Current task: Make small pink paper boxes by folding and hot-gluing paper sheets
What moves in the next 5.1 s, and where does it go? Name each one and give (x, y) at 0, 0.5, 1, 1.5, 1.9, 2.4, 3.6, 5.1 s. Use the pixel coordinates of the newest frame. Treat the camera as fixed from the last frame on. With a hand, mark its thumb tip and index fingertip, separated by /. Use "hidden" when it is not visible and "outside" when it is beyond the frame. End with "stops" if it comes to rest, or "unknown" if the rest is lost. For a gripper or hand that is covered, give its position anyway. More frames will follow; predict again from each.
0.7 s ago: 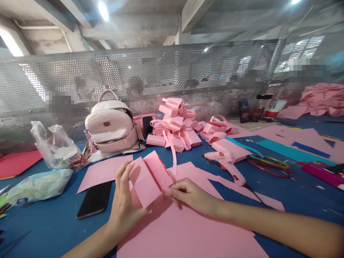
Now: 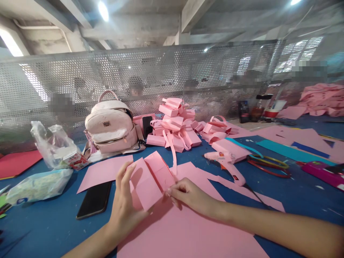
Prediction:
folded pink paper box: (152, 178) (151, 178) (147, 174) (153, 179) (154, 181) (155, 183) (156, 184) (157, 185)
left hand: (151, 194)/(135, 163) (150, 194)/(134, 163) (146, 187)/(131, 159) (152, 193)/(137, 163) (154, 195)/(140, 164) (157, 198)/(141, 165) (161, 201)/(144, 165) (159, 201)/(146, 166)
right hand: (165, 189)/(181, 209) (163, 191)/(172, 203) (172, 180)/(182, 182) (171, 190)/(168, 189) (170, 192)/(168, 190) (173, 190)/(168, 193) (175, 192)/(174, 195) (176, 191)/(176, 197)

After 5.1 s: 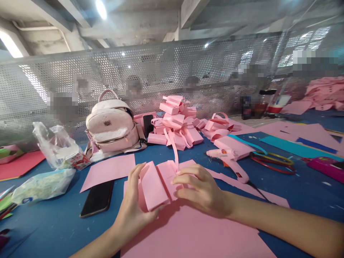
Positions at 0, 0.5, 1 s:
folded pink paper box: (159, 183) (146, 170) (143, 167)
left hand: (161, 200)/(147, 165) (134, 169)/(147, 162) (130, 165)/(150, 164)
right hand: (178, 189)/(178, 195) (180, 197)/(176, 202) (181, 192)/(171, 189)

